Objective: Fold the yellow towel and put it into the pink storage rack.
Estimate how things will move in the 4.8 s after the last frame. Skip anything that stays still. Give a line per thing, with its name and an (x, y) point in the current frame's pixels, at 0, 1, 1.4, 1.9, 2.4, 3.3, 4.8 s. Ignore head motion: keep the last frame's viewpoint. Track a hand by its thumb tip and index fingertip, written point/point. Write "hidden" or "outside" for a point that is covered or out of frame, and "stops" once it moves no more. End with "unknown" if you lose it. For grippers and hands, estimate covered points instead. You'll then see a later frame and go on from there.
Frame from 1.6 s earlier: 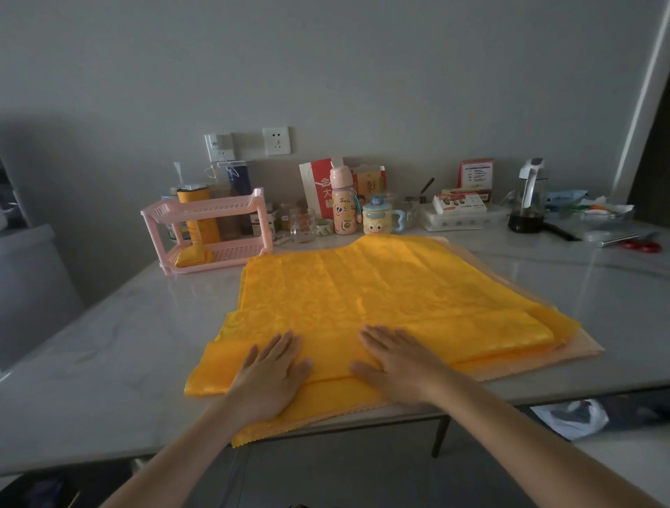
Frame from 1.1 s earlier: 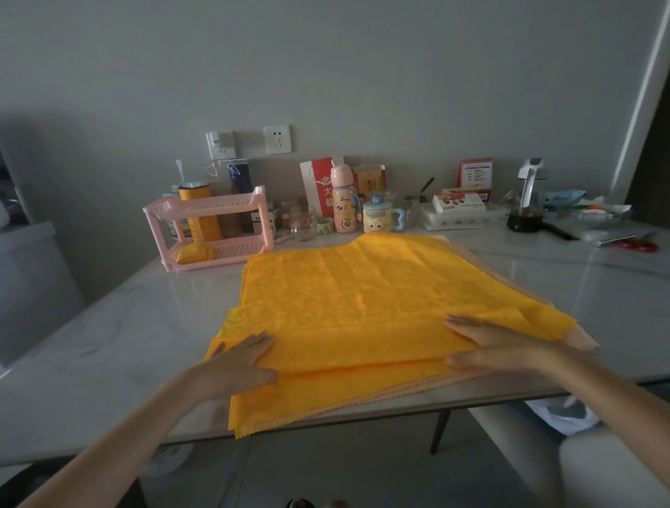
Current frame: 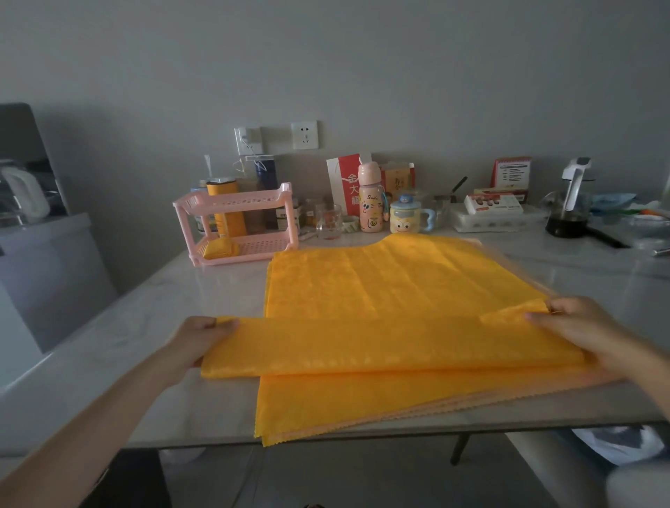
yellow towel: (385, 345) (387, 342) (380, 345) (384, 342) (380, 322) (360, 320) (354, 330)
left hand: (241, 320)/(235, 331) (343, 343)/(342, 319) (288, 347)/(285, 320) (314, 377)/(312, 337) (271, 286)/(280, 285) (374, 436)/(365, 364) (341, 372)/(336, 399)
right hand: (518, 312)/(526, 318) (355, 348)/(359, 322) (448, 336)/(456, 310) (439, 360)/(435, 319) (489, 322)/(454, 309) (412, 363)/(384, 332) (390, 359)/(396, 377)

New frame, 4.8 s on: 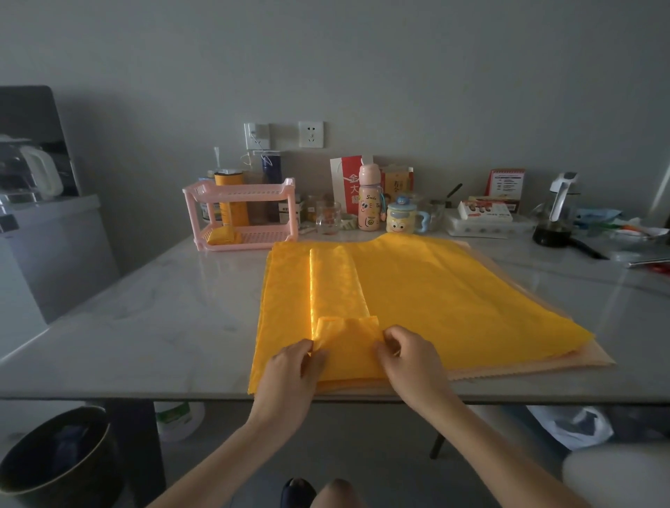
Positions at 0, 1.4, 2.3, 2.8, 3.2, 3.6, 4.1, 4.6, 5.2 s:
yellow towel: (341, 309) (341, 309) (337, 316) (335, 311) (332, 311) (333, 309) (332, 323) (331, 320) (328, 317)
left hand: (327, 344)/(321, 367) (351, 378)/(330, 331) (316, 333)/(307, 337) (313, 347)/(321, 319) (318, 347)/(321, 320) (335, 354)/(321, 324) (311, 356)/(305, 364) (312, 330)/(292, 327) (310, 335)/(316, 319)
right hand: (372, 337)/(377, 354) (375, 353)/(353, 333) (363, 330)/(374, 335) (324, 356)/(323, 352) (315, 366)/(338, 336) (353, 352)/(344, 336) (352, 348)/(349, 344) (359, 335)/(367, 312) (319, 363)/(336, 322)

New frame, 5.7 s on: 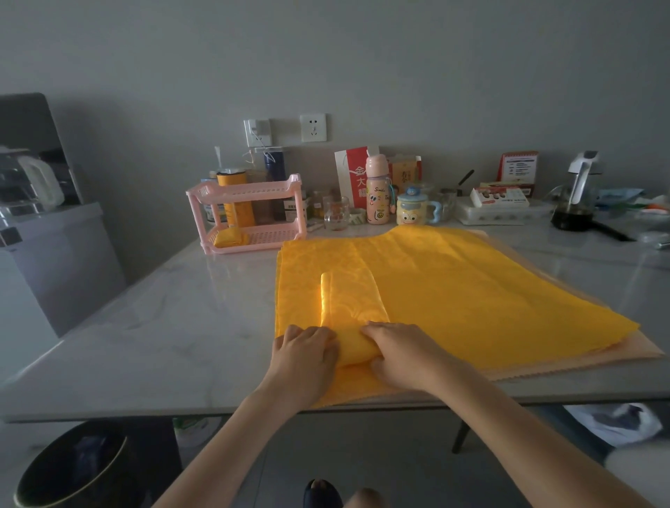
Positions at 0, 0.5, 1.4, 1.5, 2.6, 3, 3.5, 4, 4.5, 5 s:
yellow towel: (353, 316) (359, 334) (364, 315) (363, 315) (363, 303) (368, 305) (335, 261) (258, 257) (255, 224) (255, 234)
left hand: (336, 333)/(336, 328) (338, 366)/(333, 351) (333, 342)/(341, 309) (333, 340)/(343, 313) (337, 298)/(331, 323) (345, 288)/(321, 301) (320, 249)/(321, 249) (239, 238)/(243, 238) (242, 262)/(241, 257) (243, 264)/(242, 268)
right hand: (374, 353)/(363, 339) (378, 346)/(379, 350) (346, 360)/(338, 332) (345, 351)/(344, 349) (378, 298)/(379, 299) (381, 290)/(398, 281) (347, 254)/(361, 238) (263, 258)/(263, 241) (260, 226)/(264, 215) (261, 236)/(264, 230)

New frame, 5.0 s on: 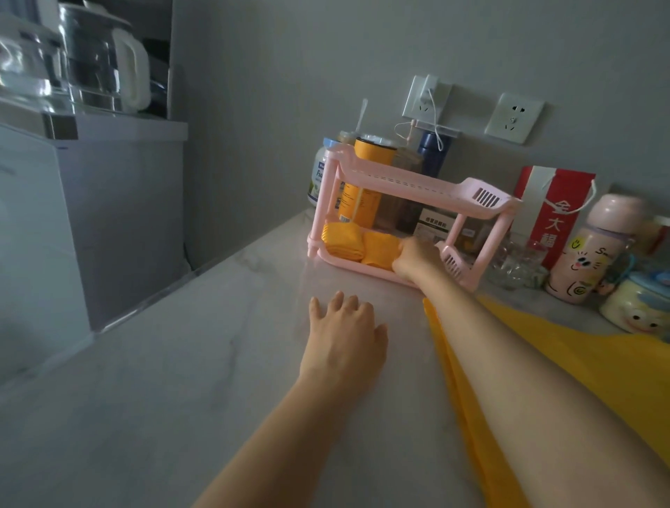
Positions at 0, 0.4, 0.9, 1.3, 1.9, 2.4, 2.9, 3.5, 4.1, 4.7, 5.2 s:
yellow towel: (382, 249) (385, 248) (397, 258) stops
yellow towel: (586, 382) (586, 382) (586, 382) (586, 382) (579, 443) (524, 434) (508, 415) (500, 420) (501, 419) (515, 453) (492, 439)
left hand: (384, 318)/(370, 315) (375, 317)/(368, 312) (522, 447)/(487, 397) unknown
right hand: (399, 260)/(401, 250) (368, 262)/(370, 248) outside unknown

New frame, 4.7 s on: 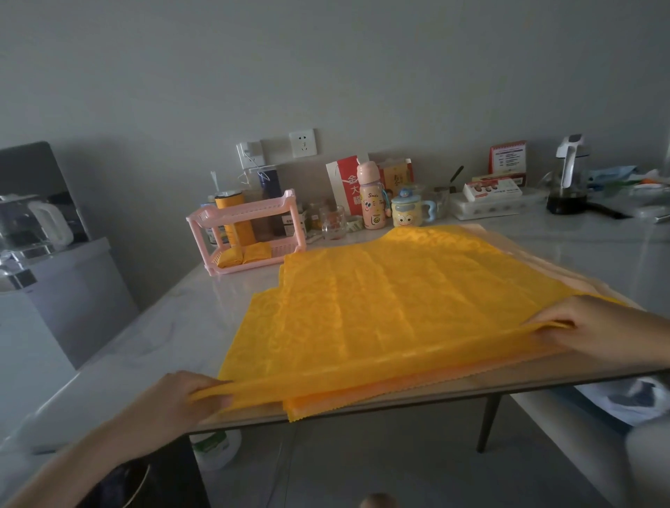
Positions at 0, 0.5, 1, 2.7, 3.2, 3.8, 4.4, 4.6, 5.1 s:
yellow towel: (387, 325) (385, 327) (377, 332) (379, 322) (378, 321) (382, 331) (385, 335) (384, 338) (387, 330)
left hand: (237, 399)/(234, 413) (218, 338)/(213, 366) (222, 339)/(218, 365) (303, 371)/(276, 341) (253, 366)/(270, 349) (216, 336)/(215, 345) (220, 350)/(211, 356) (212, 355)/(197, 350) (312, 359)/(310, 328)
right hand: (519, 337)/(512, 350) (499, 285)/(516, 298) (507, 298)/(531, 313) (454, 333)/(468, 307) (498, 323)/(474, 310) (483, 296)/(495, 280) (502, 299)/(526, 314) (517, 302)/(532, 289) (321, 368)/(326, 330)

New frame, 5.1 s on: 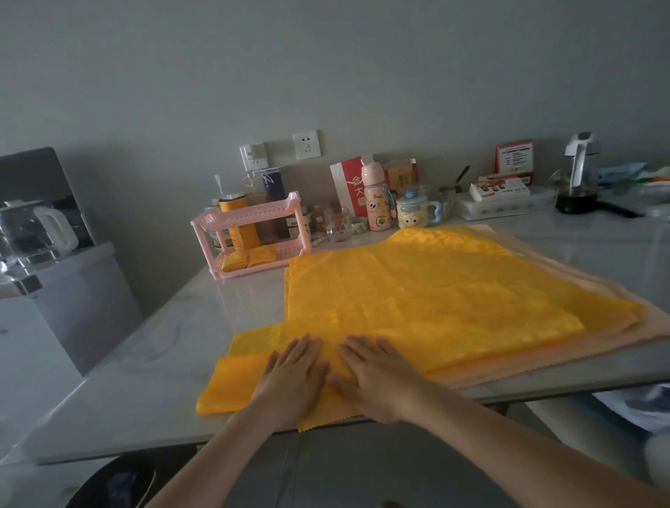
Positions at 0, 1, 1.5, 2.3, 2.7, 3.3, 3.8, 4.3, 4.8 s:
yellow towel: (398, 333) (396, 340) (378, 352) (373, 333) (374, 333) (370, 338) (369, 336) (370, 332) (368, 296)
left hand: (322, 364)/(319, 332) (283, 401)/(272, 353) (221, 383)/(197, 392) (231, 337)/(216, 354) (281, 328)/(282, 324) (266, 355)/(259, 332) (305, 362)/(303, 335) (275, 340)/(276, 346) (305, 195)/(312, 180)
right hand: (334, 375)/(336, 335) (487, 364)/(472, 313) (511, 329)/(545, 336) (495, 288)/(518, 306) (438, 295)/(431, 283) (430, 328)/(432, 297) (431, 347)/(411, 310) (462, 316)/(440, 305) (403, 337)/(402, 330)

